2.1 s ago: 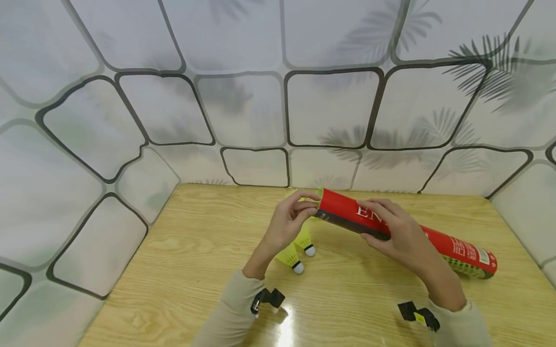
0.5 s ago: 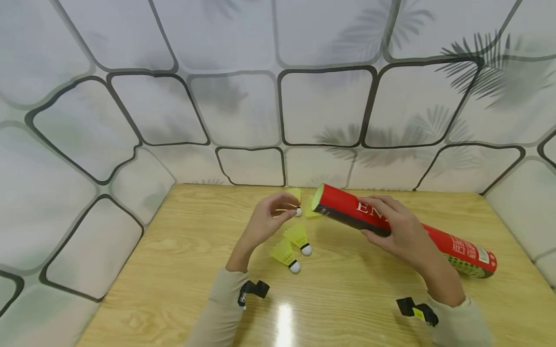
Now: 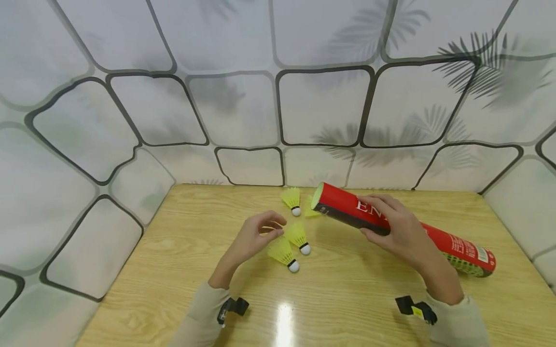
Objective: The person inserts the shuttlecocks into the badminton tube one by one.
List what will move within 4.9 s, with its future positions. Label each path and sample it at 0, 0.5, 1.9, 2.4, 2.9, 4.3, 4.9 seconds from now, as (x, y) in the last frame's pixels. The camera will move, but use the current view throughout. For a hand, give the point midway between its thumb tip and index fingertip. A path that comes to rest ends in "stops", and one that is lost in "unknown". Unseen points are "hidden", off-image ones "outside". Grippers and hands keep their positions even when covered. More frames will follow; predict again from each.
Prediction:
yellow shuttlecock: (285, 255) (285, 255) (276, 226) (285, 206) (290, 197) (302, 195) (309, 195)
left hand: (285, 228) (285, 244) (273, 219) (277, 202) (281, 190) (295, 191) (304, 194)

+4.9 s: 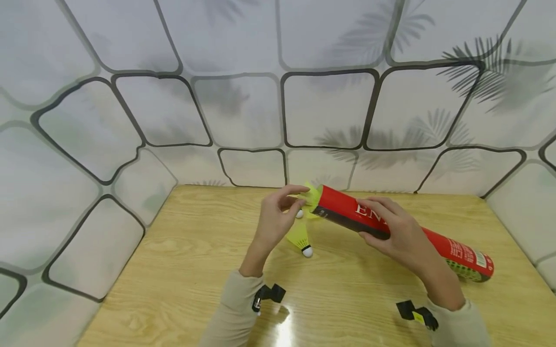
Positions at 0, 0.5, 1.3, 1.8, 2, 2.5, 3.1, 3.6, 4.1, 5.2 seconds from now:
left hand: (307, 196) (313, 199) (319, 199) (319, 198) (319, 198) (320, 198) (313, 196) (305, 204) (303, 220) (299, 222)

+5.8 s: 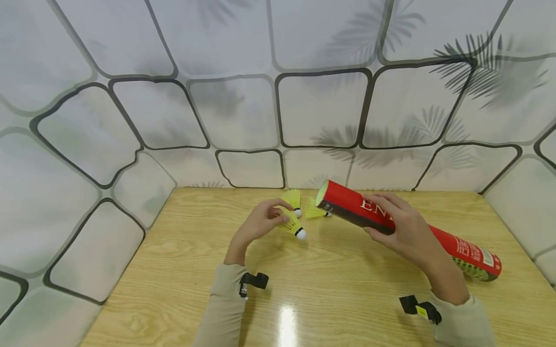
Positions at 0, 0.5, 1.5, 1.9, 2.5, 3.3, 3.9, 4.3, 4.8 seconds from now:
yellow shuttlecock: (294, 225) (291, 218) (294, 202) (295, 199) (296, 196) (302, 197) (309, 198) stops
left hand: (291, 214) (287, 208) (286, 195) (285, 192) (288, 189) (296, 192) (306, 196) (309, 198) (313, 198)
right hand: (364, 214) (364, 214) (363, 215) (361, 216) (358, 217) stops

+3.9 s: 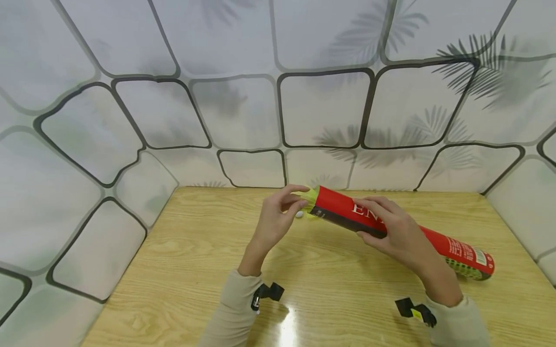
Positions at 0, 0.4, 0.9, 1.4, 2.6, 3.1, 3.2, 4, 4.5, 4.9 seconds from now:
red badminton tube: (402, 233) (402, 233) (402, 233) (403, 233) (408, 234) (411, 233) stops
left hand: (308, 196) (310, 198) (315, 198) (319, 198) (313, 195) (298, 193) (297, 193) (297, 195) (295, 200) (291, 202)
right hand: (356, 218) (356, 219) (356, 219) (356, 219) (362, 218) (367, 215) (368, 214) stops

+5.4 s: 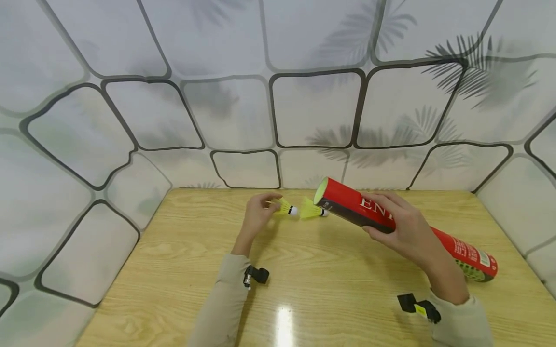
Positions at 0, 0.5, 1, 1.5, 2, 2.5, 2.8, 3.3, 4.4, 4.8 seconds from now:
yellow shuttlecock: (287, 207) (284, 202) (287, 198) (289, 195) (293, 194) (296, 194) (299, 196) (304, 198) (307, 194) (309, 193)
left hand: (281, 200) (278, 195) (280, 195) (283, 193) (285, 192) (288, 193) (291, 194) (299, 197) (310, 203) (310, 202)
right hand: (362, 212) (363, 211) (363, 212) (360, 214) (360, 214) (357, 215) (356, 215) stops

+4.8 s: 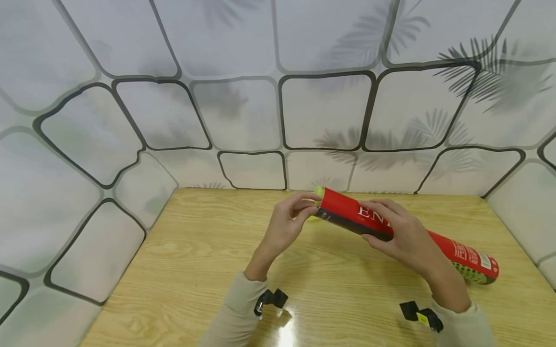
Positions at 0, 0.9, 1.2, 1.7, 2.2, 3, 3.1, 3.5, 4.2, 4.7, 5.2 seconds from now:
red badminton tube: (407, 236) (406, 236) (409, 237) (411, 237) (415, 236) (426, 235) stops
yellow shuttlecock: (314, 219) (314, 219) (314, 219) (314, 219) (314, 219) (314, 219) (314, 219) (322, 214) (319, 226) (314, 214) (311, 205)
left hand: (318, 204) (320, 206) (322, 204) (322, 203) (316, 201) (315, 213) (316, 215) (317, 220) (310, 220) (304, 208) (299, 200)
right hand: (360, 221) (359, 222) (361, 222) (363, 221) (368, 219) (381, 214) stops

